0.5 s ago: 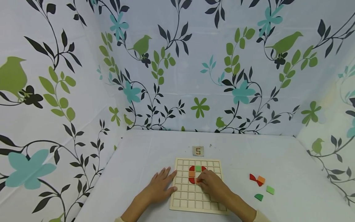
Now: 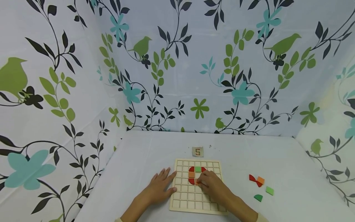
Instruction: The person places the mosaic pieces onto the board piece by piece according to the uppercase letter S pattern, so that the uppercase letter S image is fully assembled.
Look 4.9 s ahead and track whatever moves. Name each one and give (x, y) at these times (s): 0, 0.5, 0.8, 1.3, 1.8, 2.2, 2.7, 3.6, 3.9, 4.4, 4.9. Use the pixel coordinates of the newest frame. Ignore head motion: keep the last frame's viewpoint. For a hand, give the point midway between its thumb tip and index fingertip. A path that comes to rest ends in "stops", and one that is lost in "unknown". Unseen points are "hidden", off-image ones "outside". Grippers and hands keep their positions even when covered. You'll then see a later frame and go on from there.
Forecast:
red quarter-circle tile: (252, 178) (252, 178) (252, 177) (246, 174) (238, 174) (230, 173) (210, 178) (205, 181) stops
right hand: (195, 184) (229, 172) (246, 177) (241, 175) (232, 175) (225, 174) (205, 180) (200, 184) (201, 184) (229, 173) (254, 175)

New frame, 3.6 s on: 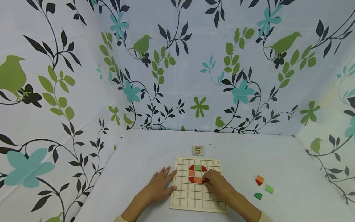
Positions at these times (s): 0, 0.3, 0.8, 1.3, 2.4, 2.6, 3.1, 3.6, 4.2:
orange square tile: (260, 179) (260, 179) (260, 178) (260, 177) (260, 173) (258, 171) (245, 167) (233, 172) (209, 185)
right hand: (200, 183) (201, 182) (229, 172) (254, 174) (258, 173) (254, 171) (240, 167) (227, 171) (205, 185)

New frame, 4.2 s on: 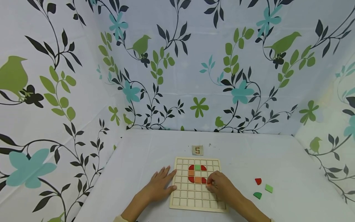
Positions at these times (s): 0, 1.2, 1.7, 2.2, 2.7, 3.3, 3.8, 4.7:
dark green quarter-circle tile: (258, 195) (258, 195) (258, 195) (257, 196) (253, 196) (251, 194) (244, 191) (224, 187)
right hand: (204, 185) (201, 189) (221, 183) (252, 196) (247, 195) (244, 194) (236, 194) (217, 188)

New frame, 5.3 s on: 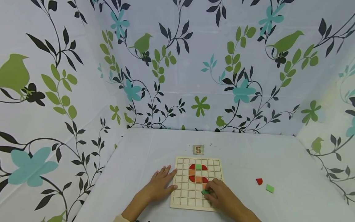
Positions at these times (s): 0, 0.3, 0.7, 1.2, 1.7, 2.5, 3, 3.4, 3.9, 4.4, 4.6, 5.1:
light green square tile: (270, 189) (270, 189) (270, 189) (270, 189) (270, 189) (270, 189) (270, 189) (270, 188) (269, 187) (268, 187) (269, 184) (244, 172)
right hand: (201, 193) (200, 191) (199, 190) (200, 194) (203, 197) (203, 196) (213, 186) (253, 179) (261, 185) (262, 186) (263, 183) (238, 172)

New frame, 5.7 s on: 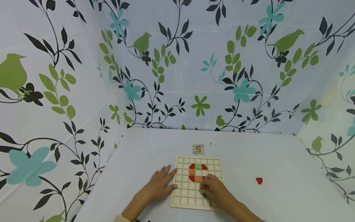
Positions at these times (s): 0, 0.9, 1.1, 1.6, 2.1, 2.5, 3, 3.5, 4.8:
red quarter-circle tile: (259, 181) (259, 181) (259, 181) (259, 181) (259, 180) (255, 181) (254, 180) (245, 173) hidden
right hand: (198, 191) (194, 196) (194, 196) (210, 183) (253, 179) (250, 181) (249, 180) (239, 175) unknown

